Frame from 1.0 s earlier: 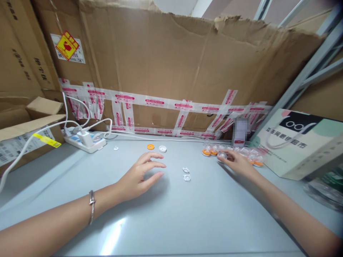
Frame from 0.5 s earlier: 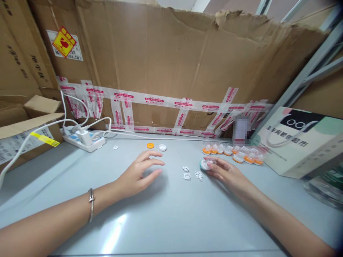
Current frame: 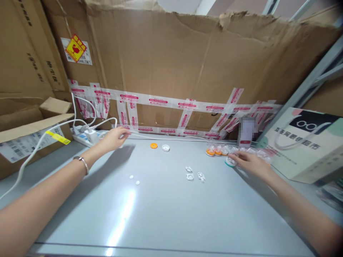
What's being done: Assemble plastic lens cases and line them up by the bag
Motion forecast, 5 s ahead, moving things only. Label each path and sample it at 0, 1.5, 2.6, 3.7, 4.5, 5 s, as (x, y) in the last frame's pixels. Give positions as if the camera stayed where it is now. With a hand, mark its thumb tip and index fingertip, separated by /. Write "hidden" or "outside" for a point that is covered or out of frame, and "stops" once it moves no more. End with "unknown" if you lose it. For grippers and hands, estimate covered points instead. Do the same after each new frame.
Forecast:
orange round cap: (154, 146) (153, 145) (168, 174) (169, 175) (171, 173) (170, 170)
left hand: (129, 135)/(131, 136) (168, 177)/(170, 175) (131, 143)/(131, 144) (148, 152)/(149, 155) (165, 174)/(169, 178) (165, 174)/(169, 173)
right hand: (229, 154)/(232, 159) (152, 149)/(153, 143) (169, 182)/(166, 177) (169, 183)/(167, 172) (168, 180)/(165, 175) (168, 180)/(166, 166)

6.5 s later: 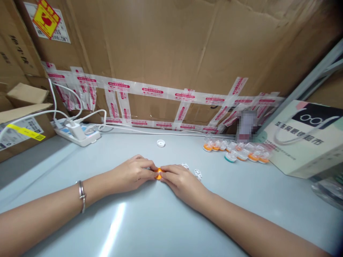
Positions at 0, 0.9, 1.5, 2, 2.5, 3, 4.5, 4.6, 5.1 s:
small white gear: hidden (122, 177) (157, 175) (157, 176) (157, 177) (156, 177) stops
small white gear: (127, 183) (127, 183) (127, 183) (127, 183) (127, 183) (127, 183) (160, 174) (159, 174) hidden
left hand: (154, 176)/(160, 179) (120, 181)/(124, 174) (153, 175)/(156, 179) (153, 177)/(157, 182) (151, 182)/(158, 184) (142, 174)/(142, 174) (159, 183)/(157, 175) stops
right hand: (161, 179)/(156, 177) (161, 182)/(159, 169) (161, 181)/(158, 171) (161, 181)/(159, 172) (160, 182)/(159, 173) (159, 181)/(156, 170) (164, 174)/(158, 176) (163, 176)/(158, 177) (163, 179)/(157, 180)

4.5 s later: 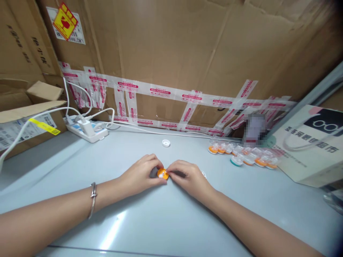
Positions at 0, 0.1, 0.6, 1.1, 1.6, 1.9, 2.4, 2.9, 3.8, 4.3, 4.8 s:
orange round cap: (163, 174) (163, 175) (163, 175) (163, 175) (163, 175) (163, 174) (163, 174) (162, 174) (162, 175) (159, 167) (161, 162)
white round inner cap: (166, 143) (166, 143) (166, 143) (166, 143) (166, 143) (166, 143) (166, 143) (166, 143) (170, 160) (170, 165) (168, 164)
small white gear: (161, 176) (160, 176) (160, 177) (160, 176) (160, 176) (160, 175) (160, 173) (159, 174) (159, 175) (156, 167) hidden
small white gear: (166, 173) (165, 173) hidden hidden hidden (166, 174) (165, 174) (165, 173) (165, 175) (162, 167) hidden
left hand: (166, 181)/(164, 174) (166, 181)/(164, 175) (166, 182)/(166, 174) (166, 182)/(167, 174) (165, 181)/(167, 174) (163, 180)/(168, 174) (161, 179)/(170, 171) (162, 182)/(166, 171) (162, 183)/(161, 170) (160, 175)/(160, 165) (164, 170)/(165, 159)
right hand: (170, 173)/(165, 174) (170, 174)/(165, 176) (170, 177)/(164, 179) (172, 179)/(164, 180) (172, 181)/(163, 181) (177, 168)/(169, 168) (191, 151)/(187, 152) (170, 148)/(169, 138) (171, 159)/(166, 153) (173, 166)/(166, 158) (171, 167)/(165, 157)

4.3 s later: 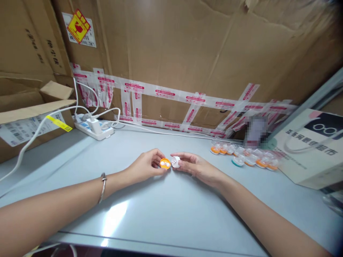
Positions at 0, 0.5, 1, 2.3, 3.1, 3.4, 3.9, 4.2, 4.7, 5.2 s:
orange round cap: (165, 164) (167, 160) (167, 158) (168, 160) (167, 171) (168, 171) (168, 170) (170, 169) (169, 171) (167, 173)
white round inner cap: (175, 162) (174, 161) (173, 159) (173, 160) (175, 167) (177, 166) (181, 165) stops
small white gear: (168, 164) hidden hidden hidden (169, 173) (169, 172) stops
left hand: (166, 171)/(166, 162) (170, 167)/(170, 157) (169, 165)/(172, 154) (171, 168)/(171, 158) (169, 178)/(171, 165) (169, 175)/(174, 175) (169, 163)/(171, 164) (168, 166)/(169, 169) (168, 169)/(170, 172) (166, 170)/(168, 172)
right hand: (178, 163)/(172, 156) (177, 164)/(170, 155) (176, 163)/(170, 154) (173, 164)/(170, 156) (175, 169)/(171, 164) (176, 166)/(173, 163) (178, 171)/(172, 162) (170, 176)/(166, 166) (167, 175)/(165, 169) (166, 179)/(165, 171)

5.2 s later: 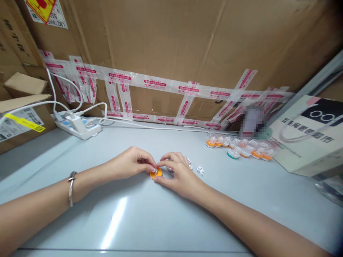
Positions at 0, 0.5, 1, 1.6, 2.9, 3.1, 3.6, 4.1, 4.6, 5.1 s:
white round inner cap: (169, 168) (169, 168) (169, 168) (169, 168) (169, 168) (169, 168) (158, 170) (155, 169) stops
left hand: (155, 169)/(157, 171) (155, 170)/(156, 171) (155, 171)/(156, 171) (154, 171)/(154, 172) (148, 176)/(150, 169) (153, 186)/(153, 168) (155, 180)/(156, 170) (155, 179)/(155, 172) (154, 179)/(156, 171) (158, 181)/(156, 173)
right hand: (155, 179)/(154, 170) (152, 181)/(159, 168) (156, 177)/(156, 168) (153, 180)/(156, 174) (164, 170)/(164, 157) (172, 175)/(167, 158) (162, 177)/(156, 167) (157, 176)/(152, 167) (158, 177)/(150, 168) (157, 181)/(155, 163)

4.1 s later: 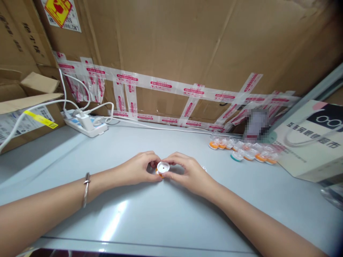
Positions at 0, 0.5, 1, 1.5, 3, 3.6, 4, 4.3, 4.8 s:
orange round cap: (161, 173) (163, 170) (165, 165) (168, 160) hidden (162, 170) stops
white round inner cap: (163, 167) (162, 169) (162, 170) (166, 155) (161, 166) stops
white lens holder frame: (204, 169) (204, 169) (204, 169) (204, 169) (206, 171) (188, 146) (168, 150) (160, 142) (163, 146)
white lens basket cover: hidden hidden hidden hidden (194, 168) (194, 168) (194, 168) (194, 168) (186, 165)
left hand: (162, 178)/(162, 171) (161, 177)/(162, 170) (165, 179)/(162, 172) (166, 164)/(169, 153) (159, 173)/(168, 169) (165, 155)/(169, 153) (169, 154)/(171, 161) (162, 145)/(163, 150) (164, 150)/(165, 156)
right hand: (165, 174)/(160, 165) (165, 176)/(158, 167) (164, 179)/(161, 162) (173, 156)/(167, 154) (204, 168)/(204, 161) (188, 142)/(191, 140) (182, 145)/(182, 141) (201, 171)/(197, 163) (187, 165)/(189, 165)

